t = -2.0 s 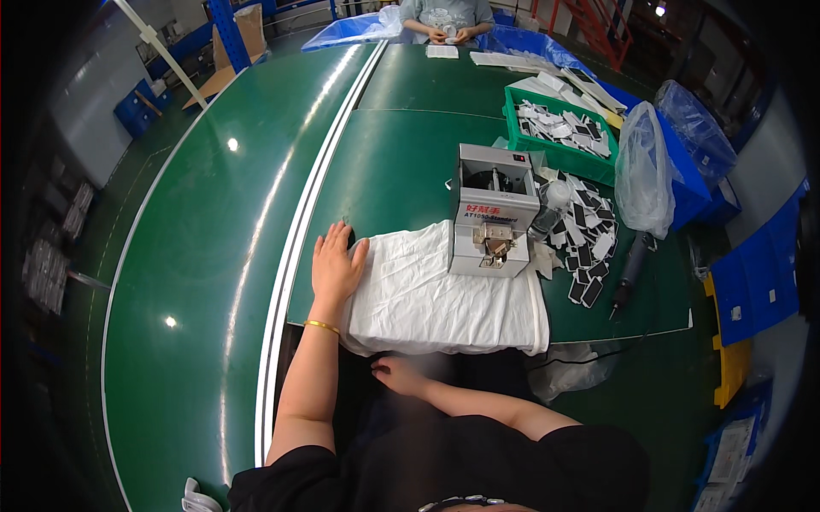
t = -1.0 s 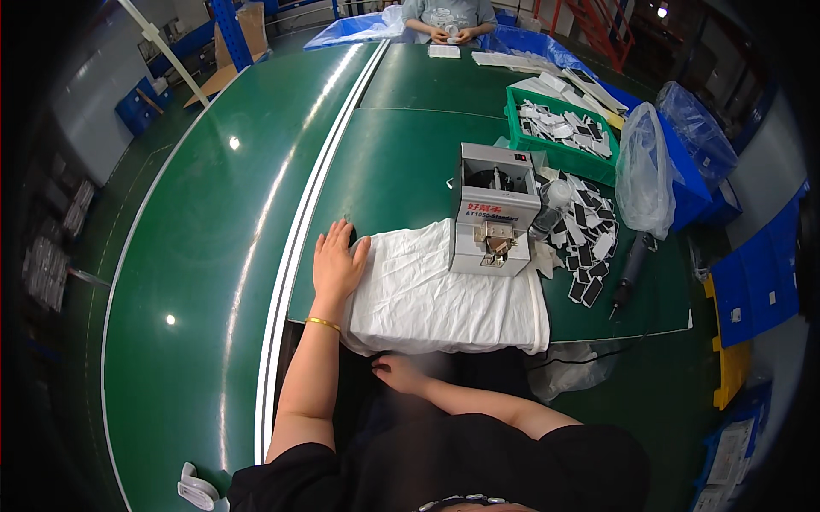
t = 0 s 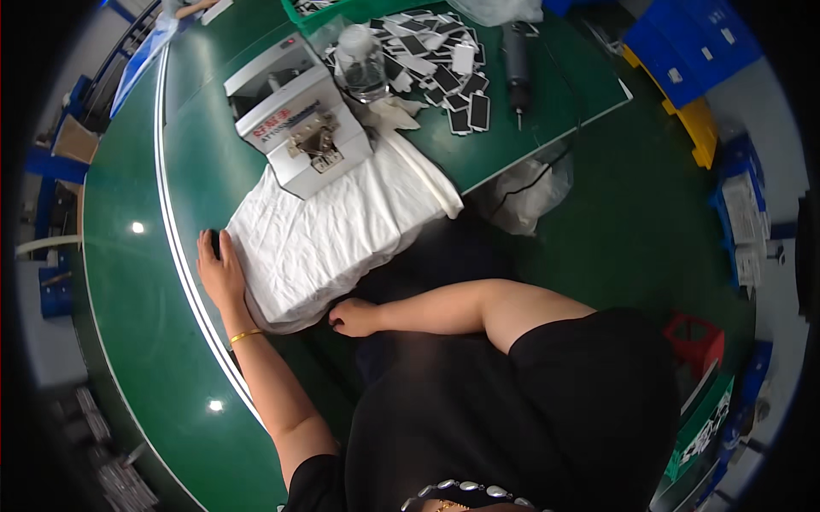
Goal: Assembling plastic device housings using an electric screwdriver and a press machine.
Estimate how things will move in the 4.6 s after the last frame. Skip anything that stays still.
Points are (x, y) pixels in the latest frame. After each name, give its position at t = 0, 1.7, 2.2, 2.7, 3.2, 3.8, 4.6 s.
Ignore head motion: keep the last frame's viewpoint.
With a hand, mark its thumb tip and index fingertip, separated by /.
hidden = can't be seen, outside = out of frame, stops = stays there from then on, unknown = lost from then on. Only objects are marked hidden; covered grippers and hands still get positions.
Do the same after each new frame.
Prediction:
white plastic device housing: hidden (278, 508) (282, 362) (410, 295) (370, 244) (370, 253) (370, 254)
small battery cover: (479, 111) (479, 111) (479, 111) (479, 111) (494, 108) (409, 145) (366, 260)
left hand: (222, 235)/(209, 232) (283, 492)/(257, 505) (312, 358)/(272, 324) (433, 348)/(404, 239) (425, 272)/(330, 218) (417, 274)/(321, 223) (410, 273)/(319, 219)
right hand: (335, 330)/(332, 324) (344, 320)/(339, 315) (336, 380)/(292, 339) (432, 271)/(384, 243) (483, 111)/(499, 98) (420, 148)/(418, 130) (372, 246)/(360, 235)

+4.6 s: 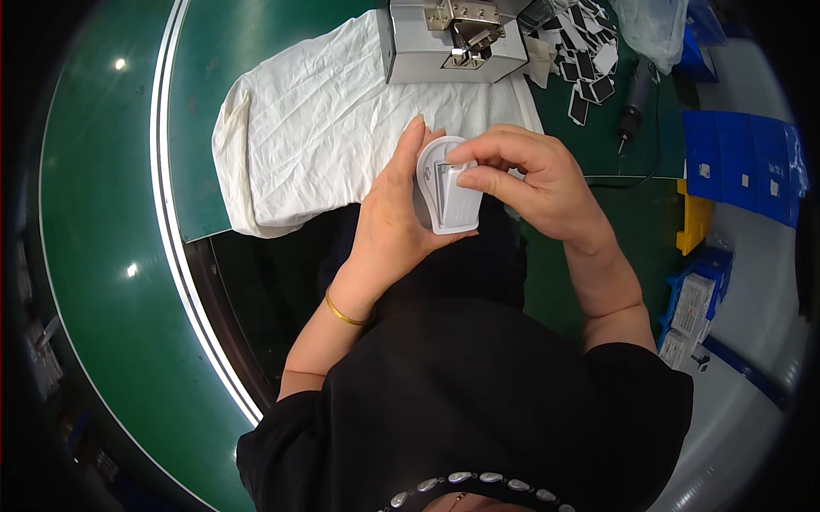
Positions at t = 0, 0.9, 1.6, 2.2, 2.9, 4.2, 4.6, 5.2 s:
white plastic device housing: (446, 186) (461, 201) (462, 173) stops
small battery cover: (459, 197) (466, 230) (470, 181) (464, 182) (460, 180) (464, 189) stops
dark electric screwdriver: (637, 99) (637, 99) (640, 94) (664, 100) outside (645, 92) (619, 74) (689, 97)
left hand: (468, 225)/(416, 115) (453, 218)/(393, 126) (476, 220)/(436, 110) (474, 218)/(440, 121) (477, 221)/(438, 153) (471, 220)/(478, 158) stops
right hand: (466, 182)/(457, 161) (472, 208)/(462, 146) (630, 74)/(658, 78) (679, 83)/(669, 59) unknown

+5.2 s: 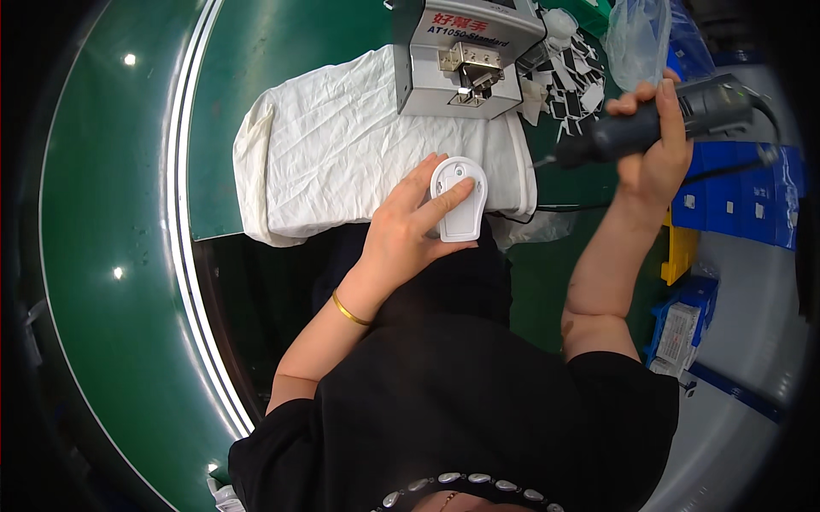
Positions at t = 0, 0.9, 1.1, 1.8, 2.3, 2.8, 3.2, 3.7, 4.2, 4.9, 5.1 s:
white plastic device housing: (457, 200) (457, 198) (455, 199) (452, 202) (454, 200) (449, 199) (454, 198) (451, 198) (453, 197) (432, 185) (407, 204)
dark electric screwdriver: (653, 124) (617, 138) stops
small white wiping rag: (532, 99) (531, 98) (536, 123) (446, 158) (472, 160) (467, 167) (475, 205) (439, 219) (470, 221) (547, 115) (547, 115)
left hand: (462, 243)/(473, 183) (467, 238)/(419, 137) (467, 238)/(408, 136) (467, 236)/(411, 138) (465, 234)/(412, 138) (460, 235)/(419, 140) (466, 229)/(419, 136) (464, 229)/(416, 139) (463, 232)/(422, 138) (413, 208)/(390, 138) (371, 217)/(379, 165)
right hand: (666, 91)/(662, 71) (527, 106)/(532, 90) (531, 120)/(545, 111) (460, 170)/(455, 160) (485, 160)/(478, 150) (463, 164)/(464, 159) (486, 208)/(478, 203) (449, 224)/(441, 218) (480, 225)/(473, 218) (445, 233)/(446, 181) (429, 234)/(418, 184)

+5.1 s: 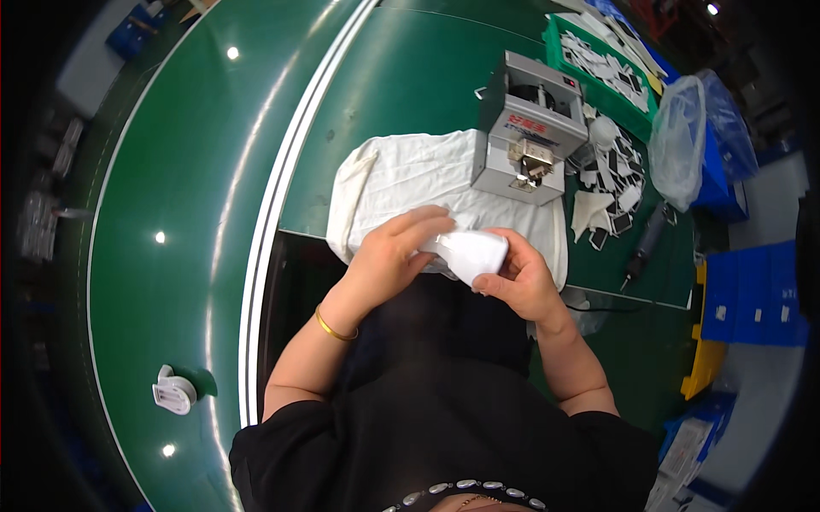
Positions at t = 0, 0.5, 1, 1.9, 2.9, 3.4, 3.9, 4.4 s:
white plastic device housing: (464, 252) (247, 122) (363, 67) stops
white plastic device housing: (174, 390) (174, 390) (175, 379) (526, 282) (499, 295) (497, 292) (496, 280) (504, 289)
small battery cover: (598, 237) (598, 237) (598, 237) (598, 237) (600, 236) (605, 255) (612, 249) (609, 246)
small white wiping rag: (591, 212) (591, 212) (591, 212) (591, 212) (591, 212) (591, 212) (591, 212) (576, 226)
left hand: (432, 259)/(450, 218) (269, 133)/(239, 135) (165, 360)/(145, 369) (495, 319)/(505, 261) (510, 362)/(477, 207) (511, 354)/(471, 203) (511, 335)/(469, 212) (521, 336)/(481, 213)
right hand: (474, 282)/(475, 243) (487, 274)/(488, 243) (459, 273)/(454, 253) (564, 253)/(529, 234) (590, 239)/(611, 233) (607, 255)/(622, 241) (597, 237)/(606, 234) (587, 240)/(593, 232)

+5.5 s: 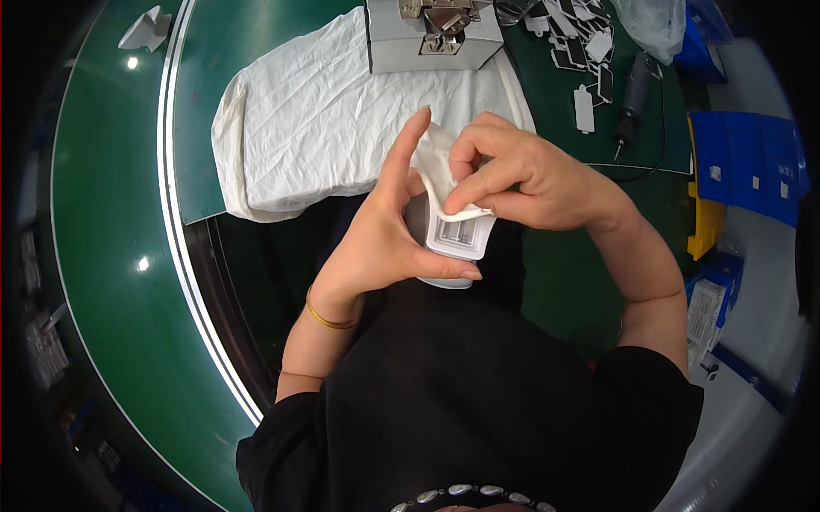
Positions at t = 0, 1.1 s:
white plastic device housing: (456, 221) (445, 201)
small white wiping rag: (443, 177) (545, 117)
left hand: (475, 273)/(423, 119) (467, 267)/(397, 116)
right hand: (478, 201)/(459, 199) (547, 72)/(546, 60)

